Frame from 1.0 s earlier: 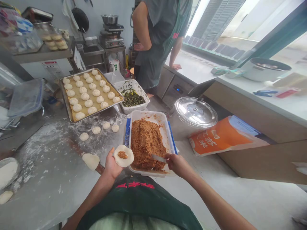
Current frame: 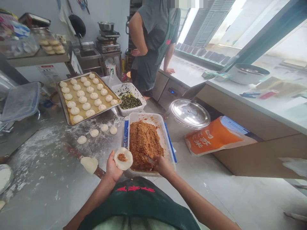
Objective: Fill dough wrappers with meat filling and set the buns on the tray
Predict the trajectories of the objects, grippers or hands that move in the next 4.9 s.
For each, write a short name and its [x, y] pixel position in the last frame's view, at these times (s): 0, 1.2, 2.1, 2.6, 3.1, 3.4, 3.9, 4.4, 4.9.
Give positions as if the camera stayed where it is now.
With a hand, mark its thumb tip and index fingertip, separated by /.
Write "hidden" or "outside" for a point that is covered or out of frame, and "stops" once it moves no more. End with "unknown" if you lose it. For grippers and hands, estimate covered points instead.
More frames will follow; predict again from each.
round dough wrapper: [123, 159] [124, 158] [124, 158] [124, 158] [137, 147] [133, 148] [125, 153] stops
flat metal filling spatula: [152, 162] [149, 154] [155, 154] [154, 152] [143, 148] [149, 148] [157, 167] [151, 161] [154, 162]
left hand: [116, 151]/[123, 150] [117, 151]/[124, 150] [117, 150]/[124, 149] [118, 149]/[124, 149] [127, 139]/[136, 138] [124, 140]/[132, 139] [116, 146]/[124, 145] stops
right hand: [158, 164]/[154, 165] [156, 158]/[152, 157] [159, 155]/[157, 155] [155, 152]/[156, 153] [154, 156]/[144, 149] [161, 156]/[151, 151] [167, 171]/[160, 169] [158, 167]/[154, 165] [159, 164]/[155, 162]

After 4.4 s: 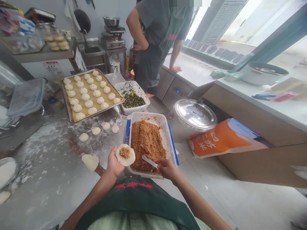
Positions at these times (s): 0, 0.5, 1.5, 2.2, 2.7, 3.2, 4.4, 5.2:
round dough wrapper: [125, 155] [126, 154] [139, 148] [124, 145] [122, 149] [124, 150] [131, 147] [150, 161]
flat metal filling spatula: [152, 162] [155, 163] [146, 153] [159, 153] [150, 153] [151, 157] [152, 153] [163, 162]
left hand: [118, 147]/[125, 146] [118, 147]/[124, 146] [130, 138]/[139, 139] [115, 138]/[122, 137] [115, 142]/[122, 141] [116, 143]/[123, 142] [124, 138]/[131, 138] [153, 155]/[152, 147]
right hand: [159, 169]/[155, 166] [160, 166]/[156, 164] [158, 163]/[147, 154] [166, 158]/[161, 154] [158, 158]/[151, 156] [156, 157]/[153, 157] [164, 157]/[156, 154] [156, 149]/[154, 151]

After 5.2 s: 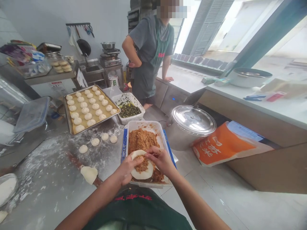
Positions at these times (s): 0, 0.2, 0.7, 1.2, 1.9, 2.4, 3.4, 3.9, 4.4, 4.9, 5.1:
round dough wrapper: [141, 165] [141, 164] [140, 163] [139, 158] [137, 150] [136, 155] [135, 151] [135, 149] [136, 151] stops
flat metal filling spatula: [155, 166] [158, 168] [165, 173] stops
left hand: [143, 158]/[144, 152] [144, 158]/[143, 153] [145, 161]/[144, 151] [141, 153]/[143, 149] [137, 147]/[140, 145] [142, 153]/[141, 150] [141, 152]/[140, 145] [138, 148]/[137, 141] [140, 150]/[140, 144] [137, 146]/[137, 141] [138, 147]/[140, 142]
right hand: [146, 153]/[145, 155] [145, 154]/[145, 157] [143, 155]/[142, 152] [143, 148]/[142, 147] [143, 144]/[143, 145] [141, 150]/[139, 148] [140, 146]/[140, 149] [140, 144]/[144, 148] [141, 147]/[140, 144] [140, 145]/[140, 146] [139, 146]/[141, 148]

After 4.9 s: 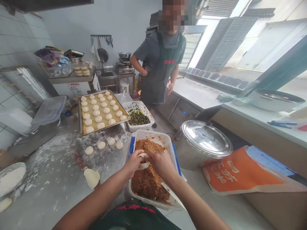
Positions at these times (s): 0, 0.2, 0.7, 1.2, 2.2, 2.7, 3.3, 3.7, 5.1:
round dough wrapper: [144, 160] [145, 163] [145, 164] [141, 156] [139, 159] [139, 161] [139, 159] [138, 159] [136, 158]
left hand: [146, 158]/[146, 152] [147, 159]/[148, 154] [148, 160]/[150, 159] [134, 142]/[145, 149] [132, 144]/[144, 154] [135, 146]/[144, 155] [133, 144]/[144, 154] [131, 143]/[145, 152] [129, 143]/[143, 153]
right hand: [149, 156]/[149, 158] [148, 158]/[150, 161] [149, 161]/[145, 157] [148, 153]/[150, 158] [146, 157]/[146, 159] [146, 162]/[146, 164] [147, 158]/[146, 161] [145, 156]/[142, 156] [145, 154]/[144, 160]

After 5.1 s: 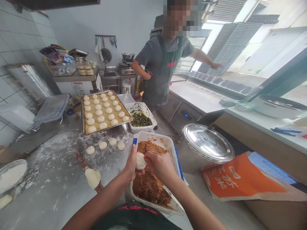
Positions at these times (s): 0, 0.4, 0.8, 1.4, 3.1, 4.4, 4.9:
round dough wrapper: [140, 161] [139, 161] [138, 165] [137, 165] [138, 165] [177, 175] [175, 174]
right hand: [149, 157]/[148, 163] [148, 159]/[145, 160] [146, 162]/[144, 163] [146, 162]/[146, 167] [146, 163]/[144, 165] [188, 176]/[184, 176] [187, 173]/[186, 175]

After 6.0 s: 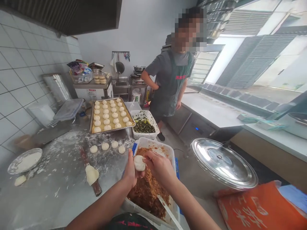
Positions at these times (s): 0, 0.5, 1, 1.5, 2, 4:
round dough wrapper: [140, 163] [124, 163] [114, 163] [106, 173] [102, 154] [111, 158]
left hand: [130, 150]/[143, 161] [118, 150]/[129, 162] [110, 150]/[124, 160] [103, 162]/[115, 171] [71, 178]/[78, 180] unknown
right hand: [148, 158]/[147, 161] [131, 159]/[130, 162] [121, 161]/[119, 160] [111, 171]/[111, 174] [106, 152]/[106, 154] unknown

